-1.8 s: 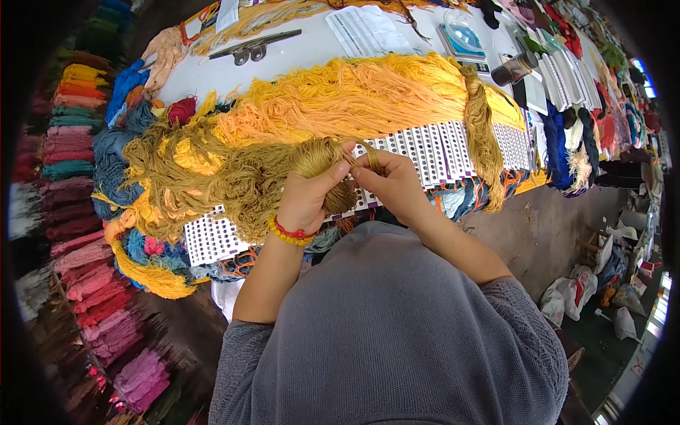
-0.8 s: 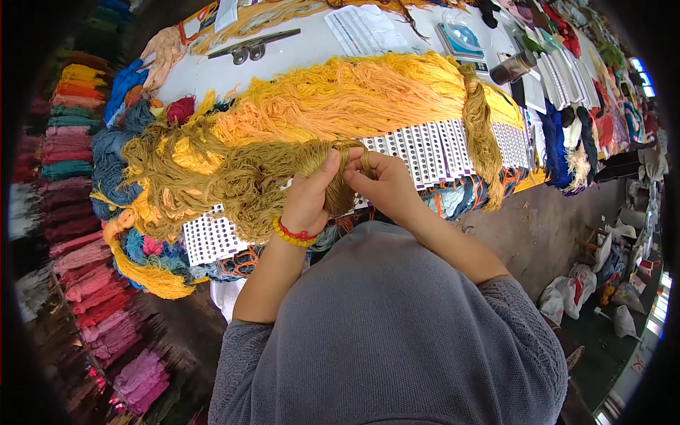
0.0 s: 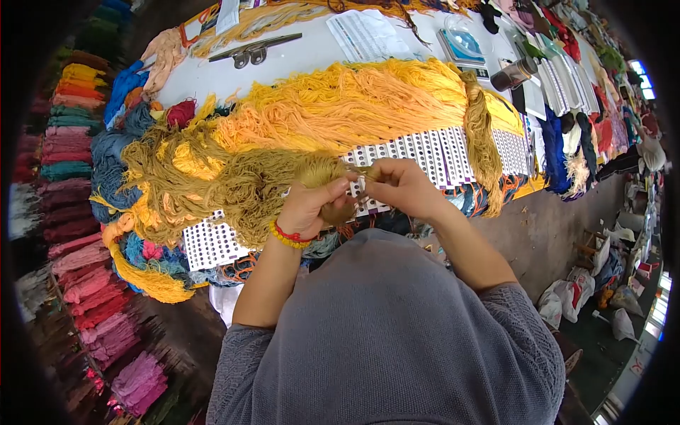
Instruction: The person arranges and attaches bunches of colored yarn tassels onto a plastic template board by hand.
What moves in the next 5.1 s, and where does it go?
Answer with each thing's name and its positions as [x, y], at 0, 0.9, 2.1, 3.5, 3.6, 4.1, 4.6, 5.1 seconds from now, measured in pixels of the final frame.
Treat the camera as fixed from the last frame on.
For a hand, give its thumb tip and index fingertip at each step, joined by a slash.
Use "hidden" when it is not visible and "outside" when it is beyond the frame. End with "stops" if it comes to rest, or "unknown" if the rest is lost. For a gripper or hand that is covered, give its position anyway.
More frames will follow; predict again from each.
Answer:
olive-green loose yarn skein: [266, 185] [220, 170] [256, 173] [258, 173] [258, 173] [259, 172] [237, 184] [231, 157]
left hand: [342, 178]/[349, 175] [99, 209]/[105, 205] [350, 161]/[352, 162] [336, 156]/[346, 156] [342, 152]/[352, 152] [326, 165]/[333, 168] [203, 173]/[204, 177] [289, 134]/[301, 140]
right hand: [371, 184]/[375, 187] [569, 142]/[564, 141] [350, 168]/[357, 158] [364, 159]/[367, 158] [365, 160]/[368, 159] [351, 170]/[353, 152] [350, 170]/[352, 153] [338, 162]/[340, 156]

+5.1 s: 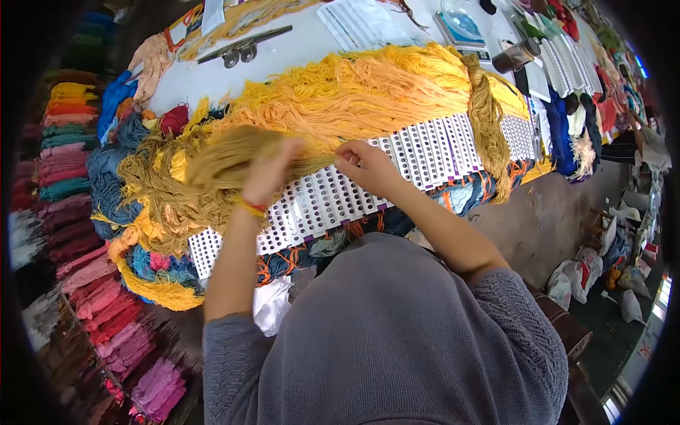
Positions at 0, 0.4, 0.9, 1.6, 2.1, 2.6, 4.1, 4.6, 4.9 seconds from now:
olive-green loose yarn skein: [228, 168] [270, 191] [269, 202] [268, 200] [267, 200] [268, 202] [264, 200] stops
left hand: [287, 138]/[300, 142] [334, 136]/[382, 141] [335, 150]/[384, 150] [360, 173]/[358, 148] [346, 173]/[356, 150] [334, 161]/[365, 163] [325, 161]/[362, 155] stops
right hand: [342, 163]/[343, 155] [382, 159]/[377, 162] [362, 178]/[359, 176] [372, 176]/[372, 179] [379, 180]/[375, 180] [426, 141]/[392, 145] [371, 168]/[359, 163] [354, 179]/[351, 183] [355, 184]/[353, 188]

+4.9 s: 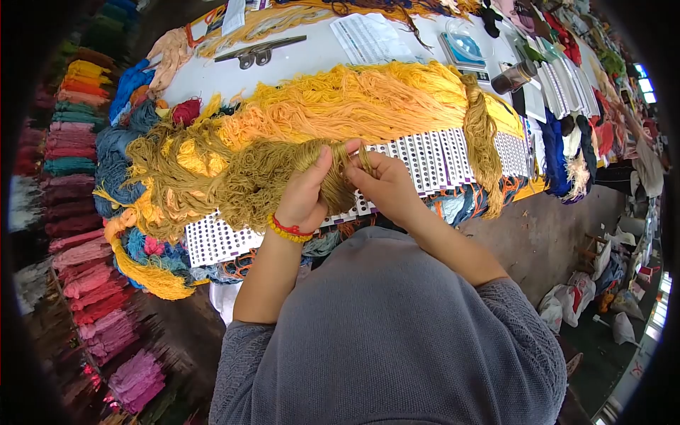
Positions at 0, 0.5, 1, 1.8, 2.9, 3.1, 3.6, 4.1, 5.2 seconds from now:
olive-green loose yarn skein: [266, 174] [263, 177] [264, 177] [268, 174] [242, 177] [225, 169] [267, 166] [265, 167] [270, 165]
left hand: [324, 146]/[359, 146] [336, 158]/[348, 144] [342, 165]/[346, 147] [345, 159]/[353, 154] [161, 190]/[162, 195] [119, 195]/[125, 190] [354, 155]/[357, 158] [361, 153]/[363, 155] [345, 151]/[349, 157]
right hand: [350, 171]/[348, 175] [360, 169]/[360, 177] [365, 165]/[366, 173] [352, 171]/[349, 174] [484, 130]/[483, 132] [555, 140]/[549, 139] [366, 153]/[368, 152] [366, 155]/[369, 151] [369, 157]/[373, 149]

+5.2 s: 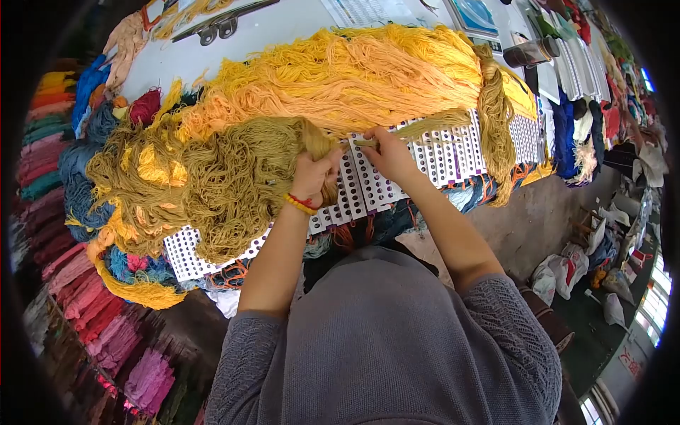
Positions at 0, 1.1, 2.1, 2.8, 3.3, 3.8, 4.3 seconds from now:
olive-green loose yarn skein: [242, 173] [189, 192] [130, 226] [245, 236] [276, 253] [261, 253] [219, 262]
left hand: [335, 148]/[340, 155] [91, 208]/[94, 207] [58, 264]/[60, 254] [379, 192]/[424, 185] [419, 253]/[432, 221] [391, 248]/[395, 214] [344, 269]/[325, 208]
right hand: [365, 149]/[370, 138] [354, 160]/[358, 138] [196, 151]/[184, 136] [396, 225]/[387, 217] [405, 244]/[396, 234] [410, 239]/[402, 234] [369, 264]/[363, 261]

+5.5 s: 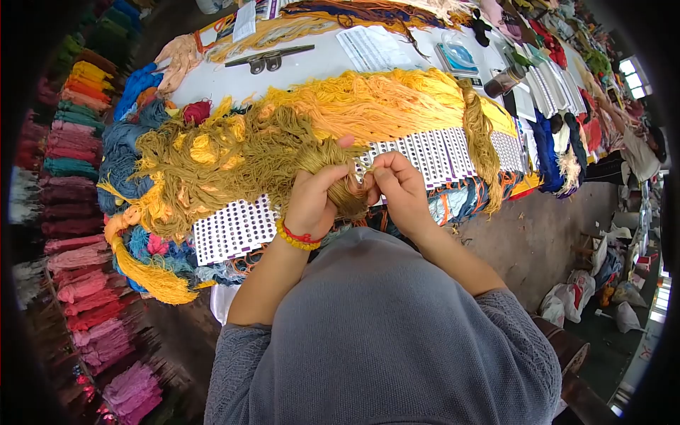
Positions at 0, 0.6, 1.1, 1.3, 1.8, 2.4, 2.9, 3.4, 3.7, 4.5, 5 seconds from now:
olive-green loose yarn skein: [276, 159] [320, 145] [327, 145] [322, 147] [324, 147] [325, 145] [322, 146] [329, 146] [324, 149] [332, 147] [338, 143]
left hand: [346, 167]/[351, 141] [401, 148]/[385, 123] [409, 153]/[389, 124] [405, 155]/[386, 125] [408, 151]/[389, 125] [409, 147]/[398, 129] [402, 146]/[394, 133] [393, 137]/[409, 136] [391, 141]/[408, 137] [415, 155]/[407, 133] [396, 144]/[414, 142]
right hand: [377, 169]/[372, 171] [411, 161]/[408, 161] [415, 172]/[414, 170] [414, 173]/[413, 173] [418, 165]/[415, 170] [414, 163]/[408, 163] [417, 162]/[413, 166] [426, 155]/[419, 151] [412, 164]/[409, 161] [419, 164]/[420, 162] [451, 139]/[441, 141]

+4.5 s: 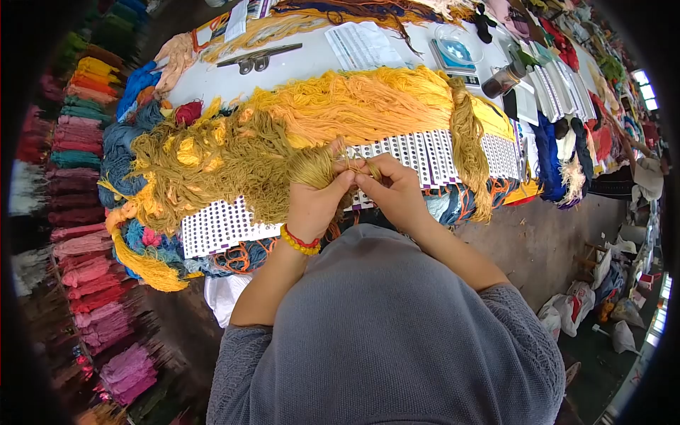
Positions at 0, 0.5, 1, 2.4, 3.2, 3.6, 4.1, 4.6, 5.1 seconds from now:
olive-green loose yarn skein: [263, 167] [263, 165] [259, 164] [222, 176] [226, 169] [234, 164] [244, 161] [219, 167] [233, 153]
left hand: [350, 171]/[346, 147] [326, 162]/[349, 157] [318, 156]/[351, 154] [272, 179]/[301, 173] [281, 176]/[291, 167] [289, 170]/[300, 172] [256, 164]/[258, 173] [124, 183]/[128, 184] [280, 142]/[289, 146]
right hand: [358, 180]/[361, 177] [388, 154]/[374, 157] [353, 164]/[349, 167] [285, 194]/[283, 196] [292, 184]/[290, 178] [321, 173]/[319, 180] [374, 135]/[375, 141] [530, 129]/[529, 129] [405, 132]/[405, 135]

